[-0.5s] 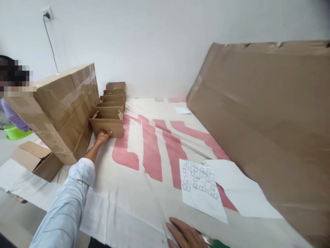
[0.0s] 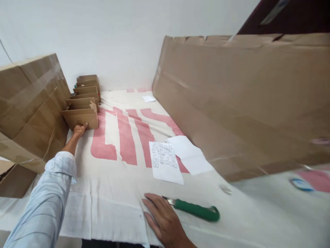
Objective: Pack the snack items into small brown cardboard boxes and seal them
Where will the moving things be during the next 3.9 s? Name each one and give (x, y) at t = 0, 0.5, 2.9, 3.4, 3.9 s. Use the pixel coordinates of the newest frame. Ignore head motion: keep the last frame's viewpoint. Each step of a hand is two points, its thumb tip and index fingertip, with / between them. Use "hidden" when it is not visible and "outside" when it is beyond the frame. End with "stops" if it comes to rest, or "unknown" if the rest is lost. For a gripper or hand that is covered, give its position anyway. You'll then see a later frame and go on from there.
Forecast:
small brown cardboard box: (64, 136) (45, 153) stops
small brown cardboard box: (13, 178) hidden outside (33, 193) (56, 192)

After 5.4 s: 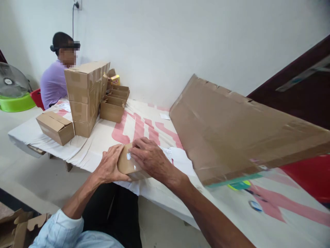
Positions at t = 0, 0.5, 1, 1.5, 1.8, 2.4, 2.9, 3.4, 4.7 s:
small brown cardboard box: (133, 163) (135, 162) (138, 163) (139, 164) (139, 164) (140, 164) (141, 165) (125, 159) (106, 160)
small white sticker: (128, 156) (128, 156) (128, 156) (128, 156) (128, 156) (128, 156) (134, 162) (208, 111) (172, 146)
left hand: (131, 182)/(127, 145) (133, 181)/(132, 145) (135, 181)/(134, 145) (134, 181)/(136, 147) (134, 181)/(136, 147) (134, 182)/(136, 147) (134, 182)/(136, 147) (115, 171)/(114, 143) (100, 163)/(97, 143)
right hand: (131, 152)/(131, 156) (134, 155)/(133, 159) (135, 154)/(134, 158) (131, 155)/(130, 157) (131, 155)/(130, 157) (132, 156)/(131, 157) (135, 154)/(135, 158) (191, 115)/(190, 119) (167, 155)/(164, 157)

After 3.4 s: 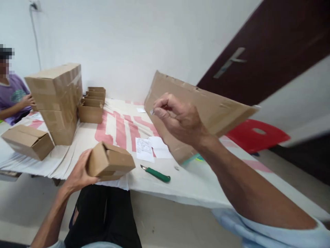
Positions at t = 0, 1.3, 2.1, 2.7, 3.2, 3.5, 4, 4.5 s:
small brown cardboard box: (110, 162) (97, 163) (101, 164) (104, 165) (103, 168) (104, 169) stops
green utility knife: (156, 174) (156, 174) (156, 174) (156, 174) (156, 174) (152, 170) (142, 162) (110, 160)
small white sticker: (152, 112) (149, 141) (146, 141) (142, 144) hidden hidden hidden hidden
left hand: (101, 178)/(96, 149) (86, 172)/(80, 151) unknown
right hand: (153, 112)/(153, 116) (149, 148)/(146, 151) (147, 149)/(145, 149) (144, 149)/(143, 153) (116, 172)/(113, 162) (142, 170)/(141, 166) (143, 165)/(138, 163) (111, 160)/(110, 162)

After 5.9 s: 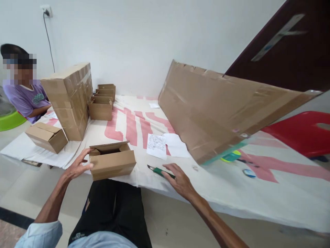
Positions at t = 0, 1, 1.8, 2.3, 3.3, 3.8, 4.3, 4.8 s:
small brown cardboard box: (112, 161) (114, 166) (116, 167) (118, 165) (113, 159) stops
blue snack packet: hidden (114, 168) (108, 167) (117, 166) (110, 133) (105, 110) (108, 126) (107, 108)
left hand: (94, 163)/(96, 150) (99, 176)/(96, 154) (100, 174)/(97, 151) (101, 173)/(97, 146) (97, 154)/(90, 134) (91, 118)/(91, 116) (98, 126)/(99, 127) (95, 114)/(94, 114)
right hand: (160, 170)/(158, 167) (135, 174)/(135, 183) (117, 167)/(121, 165) (123, 160)/(124, 156) unknown

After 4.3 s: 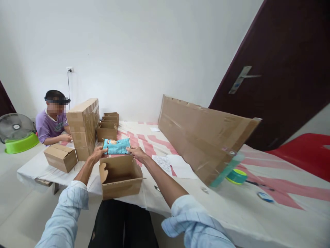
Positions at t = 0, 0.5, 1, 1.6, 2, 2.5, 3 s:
blue snack packet: (117, 146) (116, 131) (119, 127) (115, 152) (111, 140) (110, 140) (110, 134)
left hand: (108, 146)/(109, 148) (107, 135)/(105, 136) (108, 133)/(107, 132) (107, 151)/(106, 154) (106, 141)/(103, 139) (115, 147)/(115, 143) (116, 134)/(115, 134)
right hand: (124, 146)/(124, 149) (127, 134)/(127, 134) (131, 131)/(130, 130) (124, 154)/(125, 153) (117, 143)/(119, 143) (120, 142)/(121, 141) (138, 159)/(133, 159)

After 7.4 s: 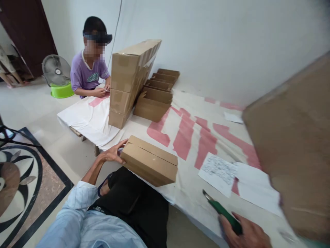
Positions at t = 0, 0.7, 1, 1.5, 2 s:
small brown cardboard box: (150, 161) (159, 161) (168, 161) (169, 162) (173, 160)
green utility knife: (223, 213) (266, 214) stops
small white sticker: hidden (144, 150) (144, 150) (170, 157) (195, 145)
left hand: (125, 164)/(131, 142) (145, 172)/(145, 139) (155, 178)/(156, 143) (160, 180)/(165, 145) (161, 178)/(166, 143)
right hand: (223, 217)/(227, 212) (193, 180)/(191, 173) (208, 171)/(205, 163) (171, 157)/(172, 160) (202, 146)/(200, 154)

